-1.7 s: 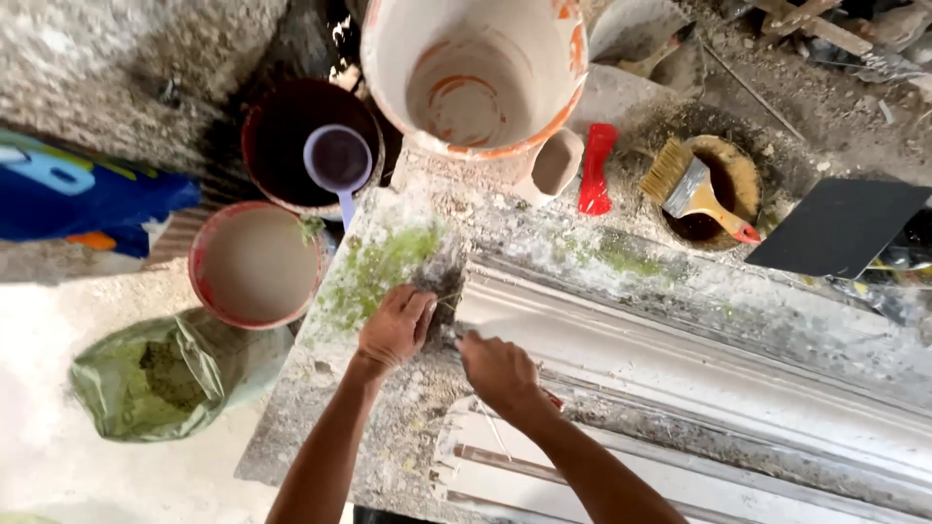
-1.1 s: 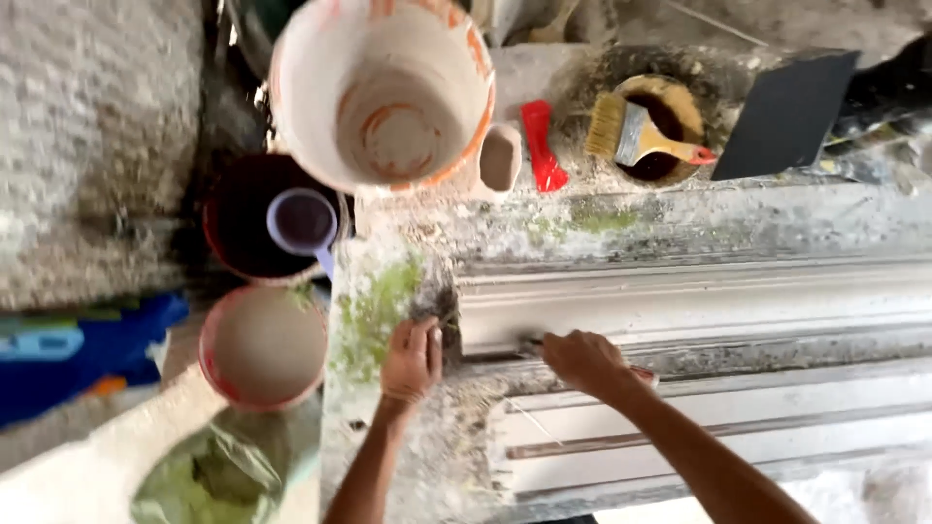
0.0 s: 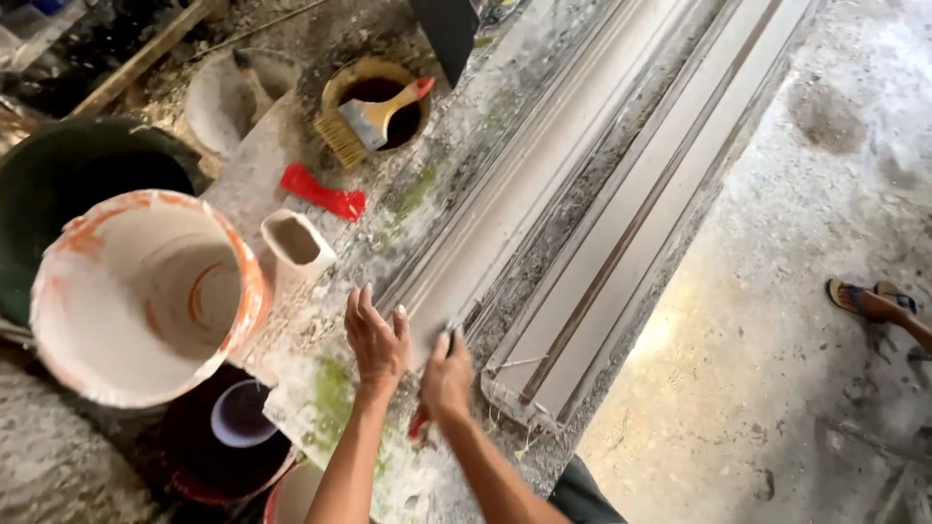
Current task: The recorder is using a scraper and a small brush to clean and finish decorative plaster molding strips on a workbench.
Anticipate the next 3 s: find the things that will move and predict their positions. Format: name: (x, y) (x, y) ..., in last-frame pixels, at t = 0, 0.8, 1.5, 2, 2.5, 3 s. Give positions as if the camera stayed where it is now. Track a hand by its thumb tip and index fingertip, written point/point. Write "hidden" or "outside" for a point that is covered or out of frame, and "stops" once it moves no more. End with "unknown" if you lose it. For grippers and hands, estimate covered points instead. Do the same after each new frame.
red-handled scraper knife: (435, 378) (454, 358) (463, 330) (419, 399) (508, 279) (614, 129)
left hand: (400, 313)/(365, 288) (409, 303)/(382, 277) (403, 301)/(378, 276) (403, 305)/(380, 279) (407, 305)/(382, 279) (429, 284)/(404, 258)
right hand: (447, 332)/(447, 328) (469, 299)/(472, 301) (475, 286)/(482, 282) (443, 330)/(447, 321) (520, 227)/(511, 248) (602, 129)/(607, 137)

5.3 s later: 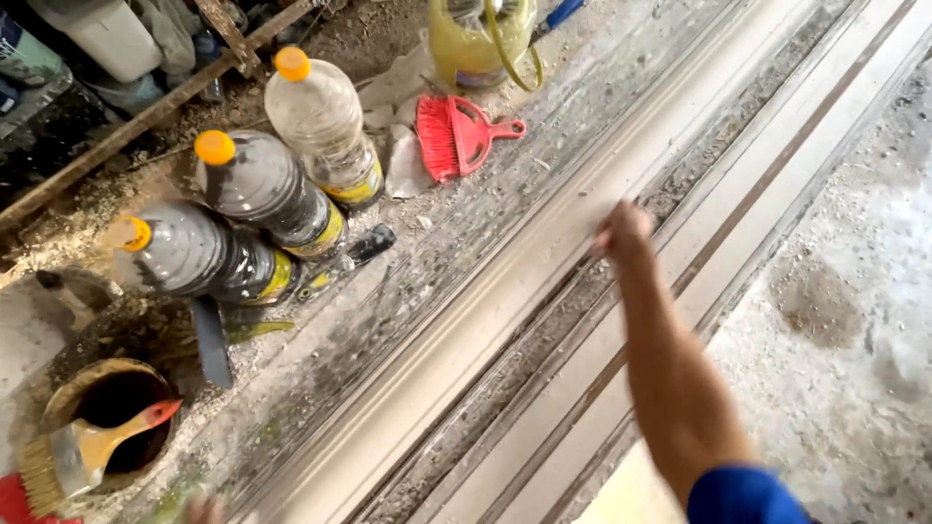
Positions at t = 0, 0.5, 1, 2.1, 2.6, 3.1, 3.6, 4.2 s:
red-handled scraper knife: (613, 233) (584, 267) (412, 440) (604, 230) (723, 110) (649, 203) (785, 35) (783, 36)
right hand: (623, 201)/(605, 225) (592, 232)/(576, 243) (420, 415)/(442, 404) (628, 189)/(618, 203) (715, 85)/(704, 96) (647, 181)/(654, 180) (781, 23)/(773, 32) (789, 20)/(778, 36)

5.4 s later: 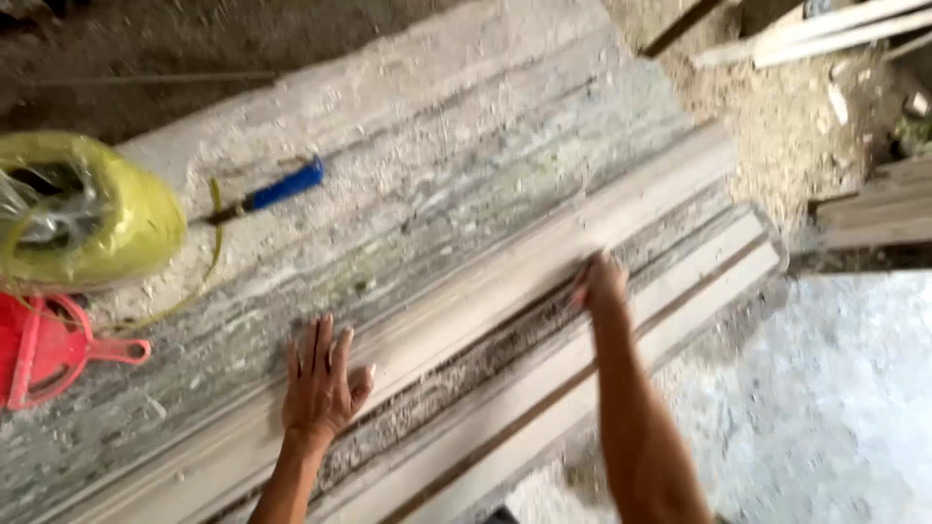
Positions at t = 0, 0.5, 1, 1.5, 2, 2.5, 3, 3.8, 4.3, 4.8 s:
red-handled scraper knife: (587, 284) (679, 270) (473, 394) (695, 258) (654, 268) (617, 280) (579, 293) (553, 319) (381, 446) (512, 347)
left hand: (368, 373)/(343, 329) (366, 373)/(339, 331) (355, 367)/(327, 331) (336, 360)/(301, 336) outside outside outside outside unknown
right hand: (592, 261)/(580, 280) (676, 239)/(660, 254) (456, 406)/(426, 390) (653, 264)/(650, 263) (625, 279)/(607, 269) (537, 306)/(524, 302) (567, 302)/(571, 294) (542, 323)/(511, 314) (351, 466)/(358, 443) (491, 362)/(474, 351)

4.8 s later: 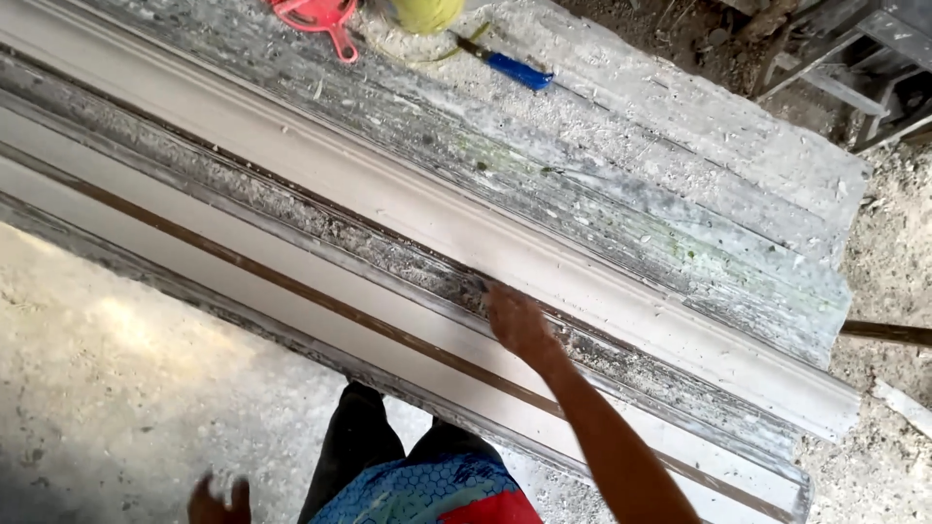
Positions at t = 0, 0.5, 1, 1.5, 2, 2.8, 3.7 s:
red-handled scraper knife: (517, 316) (645, 376) (644, 346) (351, 202) (198, 123) (163, 119) (35, 50)
left hand: (243, 497)/(207, 487) (283, 463)/(246, 452) (259, 485)/(233, 491) (201, 398)/(170, 389) outside (16, 313)/outside outside
right hand: (493, 305)/(492, 287) (625, 367)/(624, 354) (610, 345)/(608, 333) (314, 199)/(326, 194) (136, 115)/(189, 117) (118, 115)/(148, 111) (2, 42)/(39, 39)

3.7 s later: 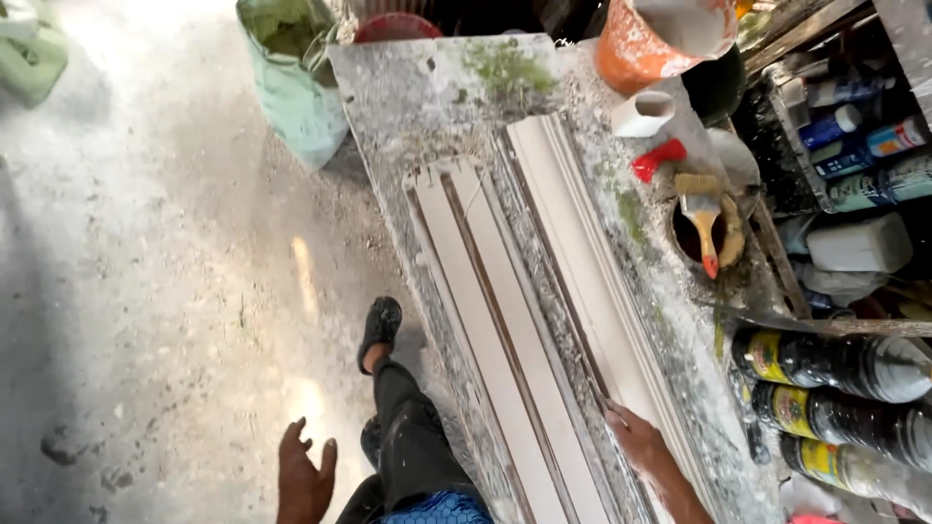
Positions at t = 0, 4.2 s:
red-handled scraper knife: (626, 440) outside
left hand: (332, 444)/(299, 421) outside
right hand: (608, 412)/(609, 399) outside

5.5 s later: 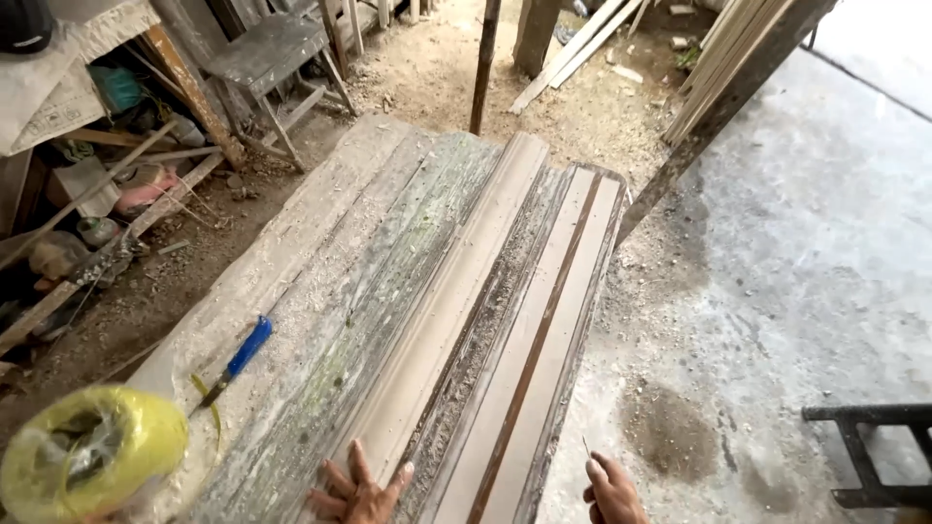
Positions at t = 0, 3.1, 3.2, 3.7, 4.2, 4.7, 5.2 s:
red-handled scraper knife: (601, 483) hidden (640, 254) (476, 222) (529, 138) (547, 122) (533, 135)
left hand: (403, 462)/(347, 444) (383, 452)/(366, 426) (373, 434)/(353, 423) (376, 354)/(349, 390) (383, 355)/(356, 381) (381, 360)/(360, 382) (385, 375)/(366, 387)

